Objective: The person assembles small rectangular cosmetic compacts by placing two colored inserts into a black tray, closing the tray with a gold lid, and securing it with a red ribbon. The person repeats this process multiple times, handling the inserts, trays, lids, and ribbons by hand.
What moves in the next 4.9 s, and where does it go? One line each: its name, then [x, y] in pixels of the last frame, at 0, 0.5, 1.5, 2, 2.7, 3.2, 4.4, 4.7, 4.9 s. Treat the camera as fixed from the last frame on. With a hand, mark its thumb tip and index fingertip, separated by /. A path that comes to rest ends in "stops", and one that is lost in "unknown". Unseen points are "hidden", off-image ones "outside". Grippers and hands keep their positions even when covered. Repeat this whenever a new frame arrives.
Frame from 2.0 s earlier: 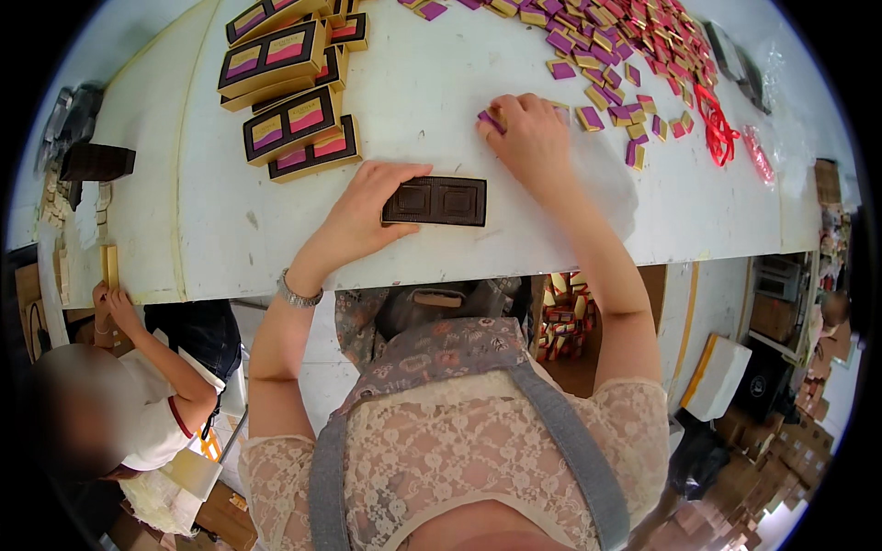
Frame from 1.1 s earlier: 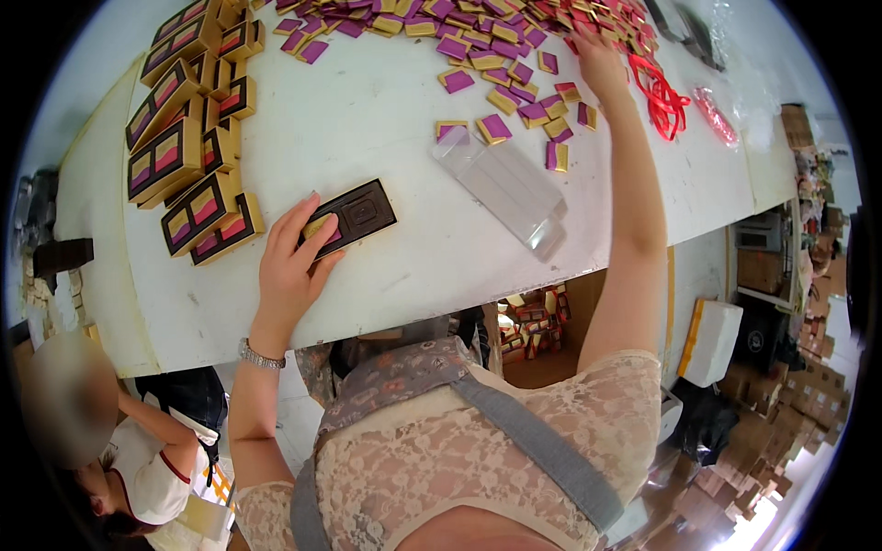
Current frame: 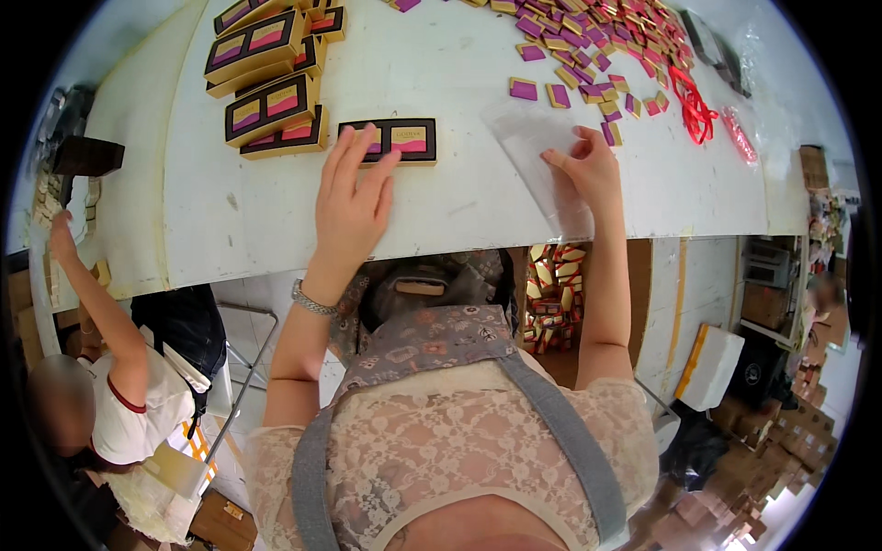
gold box with black tray: [387, 142] [384, 147] [384, 147] [384, 147] [384, 147] [384, 147] [378, 299] [373, 231] [415, 209]
purple and gold square insert: [367, 141] [361, 145] [361, 145] [361, 145] [361, 145] [361, 145] [373, 260] hidden hidden
pink and gold square insert: [408, 139] [407, 142] [407, 142] [407, 142] [407, 142] [407, 142] [381, 317] hidden hidden
clear plastic sleeve: [540, 163] [430, 238] [402, 230] [424, 289] [432, 293] [384, 272] [373, 296] [368, 234] [408, 215]
left hand: [383, 177]/[395, 157] [392, 195]/[401, 155] [407, 265]/[363, 199] [422, 289]/[406, 250] [421, 300]/[391, 251] [402, 288]/[356, 234] [327, 214]/[362, 202] [307, 218]/[345, 193] [360, 243]/[358, 217]
right hand: [549, 155]/[573, 141] [448, 237]/[448, 217] [409, 261]/[438, 182] [435, 241]/[446, 232] [425, 260]/[414, 246] [395, 259]/[382, 220] [404, 256]/[401, 190] [402, 240]/[373, 240] [416, 247]/[425, 195]

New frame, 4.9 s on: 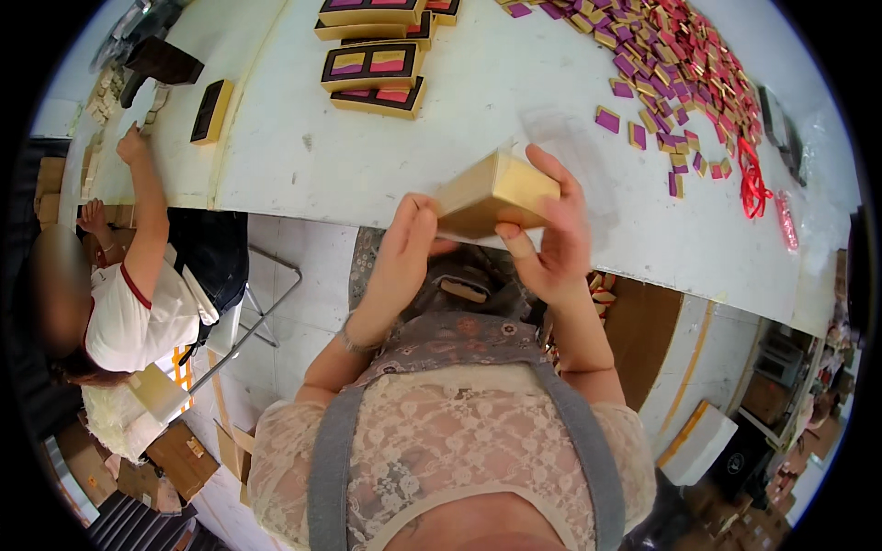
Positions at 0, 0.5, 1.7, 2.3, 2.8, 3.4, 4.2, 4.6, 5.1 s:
gold box with black tray: [493, 196] [476, 274] [511, 244] [478, 186] [430, 181] [418, 185] [472, 248] [469, 246] [421, 232]
purple and gold square insert: hidden hidden [512, 206] [467, 157] [422, 166] [417, 166] [463, 225] [449, 223] [399, 200]
pink and gold square insert: hidden hidden [498, 263] [474, 213] [426, 210] [413, 211] [467, 272] [460, 268] [432, 261]
clear plastic sleeve: [493, 196] [477, 271] [513, 243] [479, 185] [430, 181] [418, 185] [474, 259] [469, 261] [420, 243]
bunch of red ribbon loops: [751, 179] [751, 179] [751, 179] [650, 69] [537, 70] [551, 64] [558, 70] stops
red ribbon loop: hidden hidden hidden hidden hidden hidden [495, 264] [495, 259] [441, 191]
left hand: [434, 213]/[433, 191] [476, 246]/[472, 218] [531, 219]/[514, 166] [485, 168]/[471, 127] [427, 143]/[422, 124] [421, 147]/[421, 124] [438, 216]/[458, 175] [447, 204]/[464, 161] [438, 225]/[397, 146]
right hand: [492, 228]/[521, 178] [491, 209]/[496, 193] [603, 277]/[607, 243] [692, 69]/[684, 74] [578, 61]/[581, 58] [466, 91]/[491, 79] [536, 306]/[535, 298] [512, 310]/[512, 299] [464, 294]/[461, 255]

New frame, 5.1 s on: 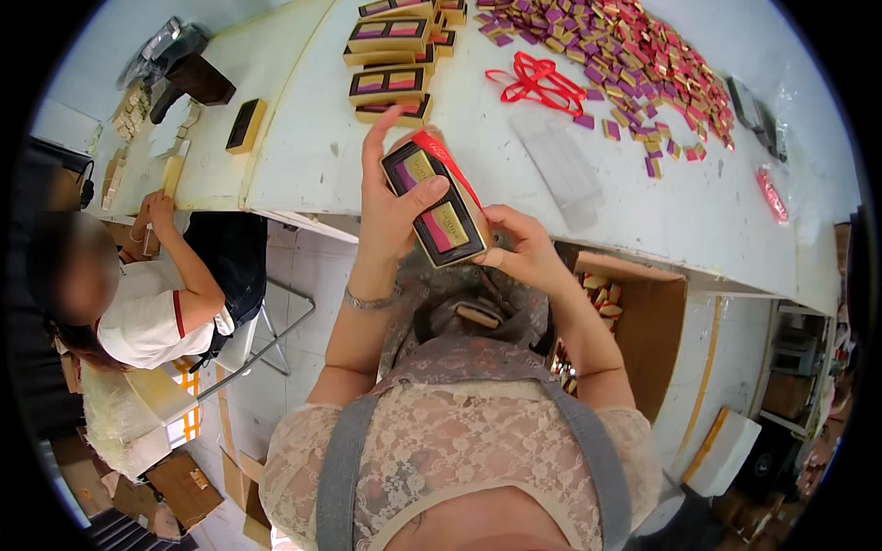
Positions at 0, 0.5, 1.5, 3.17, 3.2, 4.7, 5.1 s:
gold box with black tray: [434, 200] [440, 170] [461, 160] hidden hidden hidden hidden
purple and gold square insert: [416, 174] [418, 140] [436, 145] hidden hidden hidden hidden
pink and gold square insert: [444, 227] [434, 197] [482, 177] hidden hidden hidden hidden
clear plastic sleeve: [434, 200] [440, 170] [461, 160] hidden hidden hidden hidden
red ribbon loop: [449, 163] [458, 159] [452, 125] hidden hidden hidden hidden
clear plastic sleeve: hidden hidden hidden [450, 222] [450, 222] [427, 267] [375, 232]
left hand: [448, 180]/[415, 128] [437, 142]/[420, 106] [459, 138]/[406, 122] [442, 190]/[436, 156] [443, 192]/[435, 154] [440, 248]/[432, 226] [351, 211]/[331, 176]
right hand: [473, 256]/[468, 223] [489, 231]/[487, 223] [505, 214]/[500, 220] [447, 248]/[469, 182] [444, 253]/[472, 181] [449, 247]/[444, 230] [407, 101]/[425, 79]

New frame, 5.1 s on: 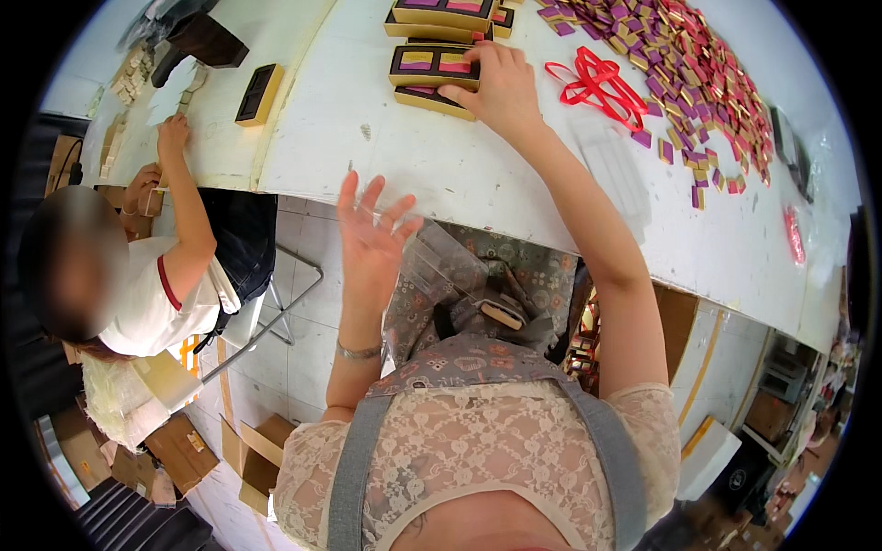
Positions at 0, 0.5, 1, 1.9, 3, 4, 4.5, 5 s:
bunch of red ribbon loops: [598, 85] [598, 85] [598, 85] [598, 85] [598, 85] [596, 90] [591, 119] [591, 119]
clear plastic sleeve: [411, 248] [386, 146] [533, 249] [518, 268] [525, 255] [501, 151] [532, 139] [513, 144]
gold box with black tray: [434, 65] [511, 181] [529, 237] [519, 274] [529, 255] [499, 150] [530, 138] [509, 143]
red ribbon loop: hidden hidden hidden hidden hidden [633, 51] [570, 86] [519, 133]
left hand: [385, 226]/[358, 174] [306, 166]/[343, 123] [464, 192]/[514, 189] [525, 263]/[503, 213] [505, 254]/[487, 186] [492, 112]/[476, 83] [507, 78]/[521, 78] [484, 69]/[495, 62]
right hand: [448, 87]/[471, 64] [510, 224]/[548, 187] [530, 285]/[569, 180] [536, 223]/[532, 208] [523, 289]/[525, 275] [644, 14]/[628, 13] [568, 81]/[556, 91] [538, 211]/[543, 171]

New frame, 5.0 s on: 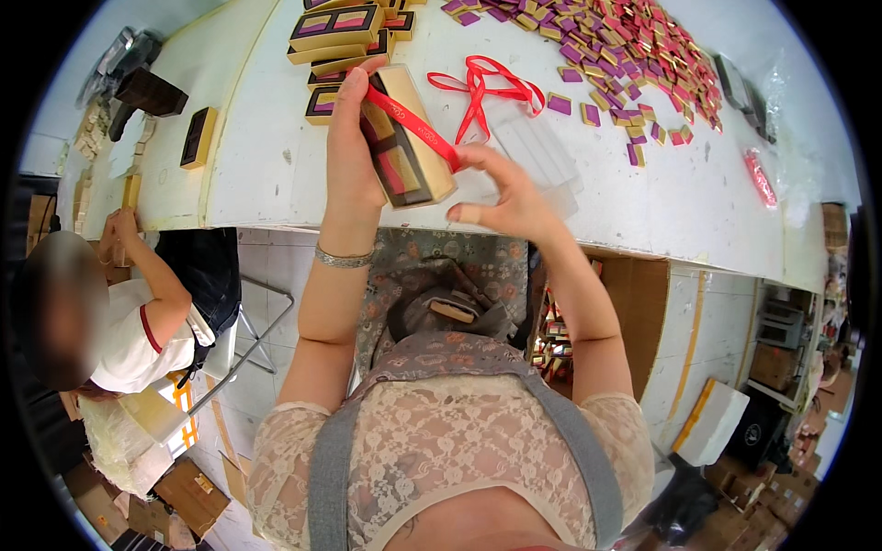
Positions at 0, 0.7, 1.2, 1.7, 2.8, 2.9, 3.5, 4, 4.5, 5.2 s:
clear plastic sleeve: [405, 135] [392, 148] [393, 125] [406, 119] hidden hidden hidden hidden hidden hidden
gold box with black tray: [405, 135] [392, 148] [393, 125] [406, 119] hidden hidden hidden hidden hidden hidden
red ribbon loop: [412, 124] [412, 130] [370, 79] [386, 84] hidden hidden hidden hidden hidden hidden
clear plastic sleeve: hidden hidden hidden hidden [530, 154] [523, 164] [453, 199] [441, 262] [422, 260] [255, 202]
gold box with black tray: [324, 105] [324, 105] [324, 105] [324, 105] [324, 105] [324, 105] [324, 105] [324, 105] [324, 105] [343, 187]
left hand: [361, 72]/[381, 64] [384, 105]/[376, 77] [390, 79]/[371, 78] [416, 89]/[357, 86] [467, 184]/[465, 164] [446, 154]/[451, 146] [426, 175]/[417, 140] [449, 236]/[434, 216] [422, 233]/[410, 205] [199, 209]/[222, 170]
right hand: [449, 196]/[447, 156] [443, 197]/[439, 182] [433, 181]/[421, 176] [454, 172]/[452, 182] [548, 139]/[556, 143] [528, 174]/[523, 180] [441, 222]/[468, 175] [456, 206]/[457, 200] [438, 220]/[428, 204] [405, 200]/[395, 151]

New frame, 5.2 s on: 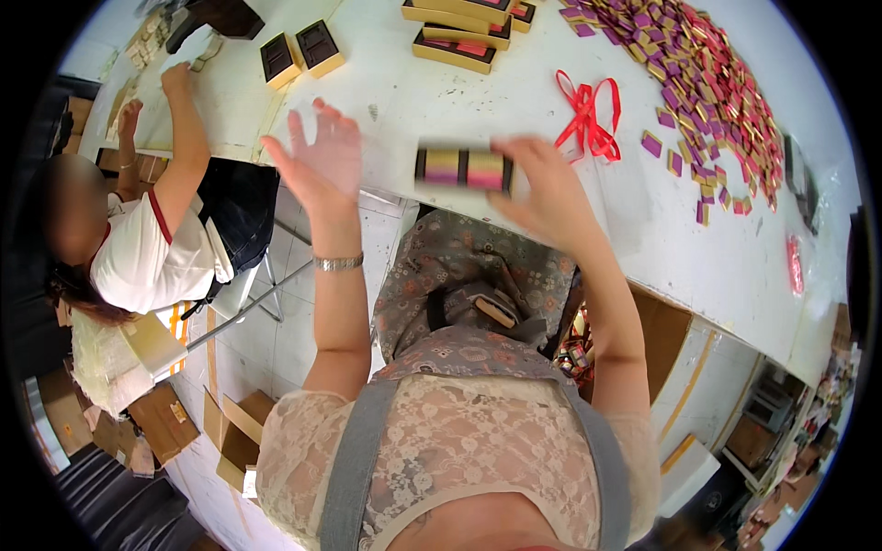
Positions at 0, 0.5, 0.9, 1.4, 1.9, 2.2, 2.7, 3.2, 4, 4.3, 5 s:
clear plastic sleeve: [328, 149] [491, 190] [540, 228] [515, 256] [512, 253] [509, 251] [455, 220] [521, 155] [489, 152] stops
gold box with black tray: [464, 169] [489, 180] [542, 232] [517, 259] [514, 258] [513, 252] [457, 220] [522, 155] [489, 152] stops
red ribbon loop: hidden hidden hidden hidden hidden hidden [572, 138] [558, 140] [521, 142] [516, 137] [532, 153]
left hand: [265, 141]/[297, 105] [427, 137]/[488, 126] [541, 233]/[529, 170] [528, 239]/[519, 205] [520, 244]/[510, 192] [517, 231]/[515, 195] [449, 203]/[454, 164] [541, 137]/[507, 79] [472, 90]/[486, 95] [476, 93]/[480, 87] [477, 95]/[497, 93]
right hand: [495, 194]/[500, 142] [507, 251]/[567, 167] [556, 191]/[575, 169] [544, 207]/[544, 204] [538, 212]/[534, 201] [531, 239]/[535, 204] [551, 151]/[565, 152] [552, 105]/[542, 105] [551, 183]/[547, 148] [547, 171]/[546, 144] [545, 214]/[560, 191]

